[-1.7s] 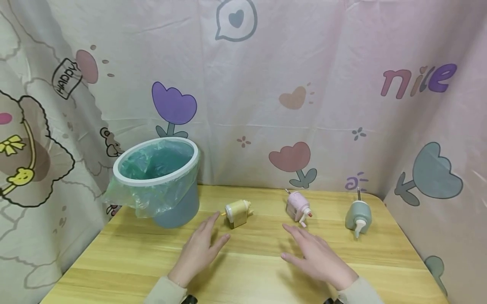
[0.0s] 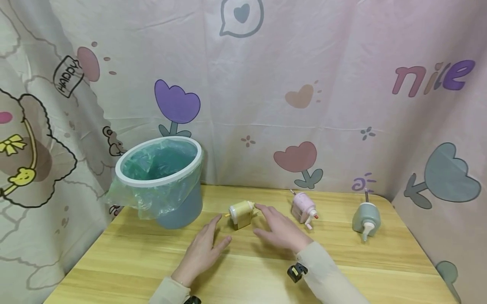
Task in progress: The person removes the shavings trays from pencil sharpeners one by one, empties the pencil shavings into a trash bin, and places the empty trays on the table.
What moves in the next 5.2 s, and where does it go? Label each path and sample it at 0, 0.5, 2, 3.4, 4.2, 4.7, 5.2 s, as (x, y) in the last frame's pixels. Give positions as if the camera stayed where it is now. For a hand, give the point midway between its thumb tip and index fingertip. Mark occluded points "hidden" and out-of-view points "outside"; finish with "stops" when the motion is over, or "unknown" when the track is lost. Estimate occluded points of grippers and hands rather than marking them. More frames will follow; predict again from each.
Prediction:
yellow pencil sharpener: (242, 214) (242, 214) (241, 215) (249, 232) (259, 246) (264, 254) (263, 258)
right hand: (250, 218) (242, 213) (239, 217) (246, 236) (256, 251) (261, 259) (260, 263)

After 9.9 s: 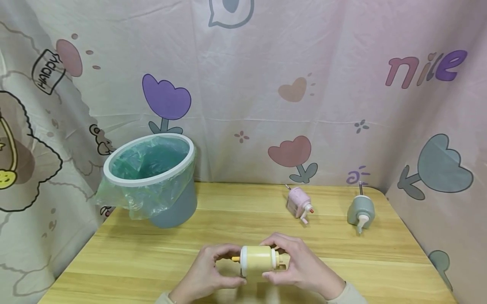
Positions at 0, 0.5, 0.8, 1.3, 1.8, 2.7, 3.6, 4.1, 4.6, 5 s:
yellow pencil sharpener: (258, 260) (260, 261) (261, 261) (263, 259) (267, 262) (283, 249) (288, 245) (289, 245) (289, 250) (285, 265)
clear yellowish shavings tray: hidden hidden (244, 271) (244, 269) (245, 268) (250, 260) (249, 257) stops
left hand: (243, 271) (243, 271) (243, 271) (243, 271) (243, 271) (238, 264) (237, 263) (237, 262) (238, 262) (234, 261)
right hand: (256, 266) (259, 267) (260, 267) (262, 267) (263, 267) (279, 257) (286, 250) (286, 249) (286, 250) (286, 237)

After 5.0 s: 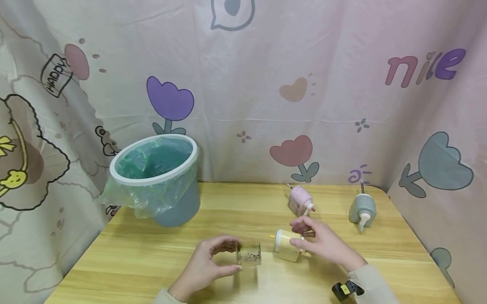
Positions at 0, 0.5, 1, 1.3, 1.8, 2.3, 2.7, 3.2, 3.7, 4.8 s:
clear yellowish shavings tray: (249, 254) (239, 249) (218, 239) (202, 231) (175, 214) (159, 200) (151, 189) (149, 174) (146, 164) (149, 154)
left hand: (237, 258) (227, 255) (205, 243) (187, 236) (159, 221) (142, 207) (134, 195) (131, 179) (129, 169) (137, 155)
right hand: (288, 235) (271, 217) (244, 200) (230, 192) (209, 177) (195, 163) (187, 160) (182, 165) stops

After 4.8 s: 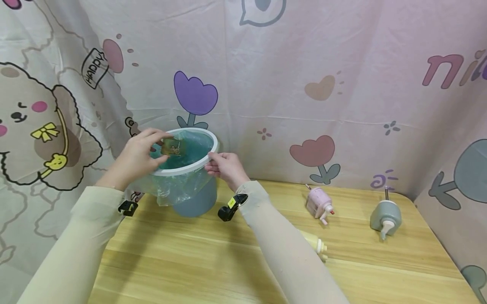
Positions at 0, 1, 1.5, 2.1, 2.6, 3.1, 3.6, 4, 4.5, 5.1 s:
clear yellowish shavings tray: (174, 147) (178, 151) (178, 150) hidden hidden hidden hidden hidden (175, 145) (184, 148)
left hand: (163, 147) (175, 150) (176, 150) (177, 149) (176, 147) (177, 146) (175, 145) (174, 144) (172, 142) (177, 143)
right hand: (201, 158) (201, 158) (201, 157) (202, 156) (202, 156) (201, 156) (201, 156) (201, 156) (203, 163) (230, 182)

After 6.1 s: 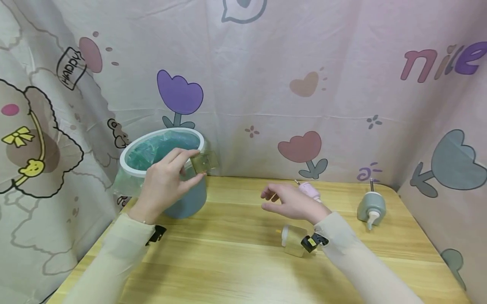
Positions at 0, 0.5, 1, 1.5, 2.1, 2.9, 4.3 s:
yellow pencil sharpener: (295, 240) (295, 240) (295, 240) (295, 240) (295, 237) (295, 237) (288, 233)
clear yellowish shavings tray: (205, 162) (215, 176) (225, 190) (233, 207) (244, 228) (255, 238) (260, 243)
left hand: (195, 164) (206, 179) (215, 194) (223, 212) (235, 232) (245, 240) (250, 243)
right hand: (258, 204) (272, 213) (281, 224) (286, 232) (290, 236) (290, 239) (286, 237)

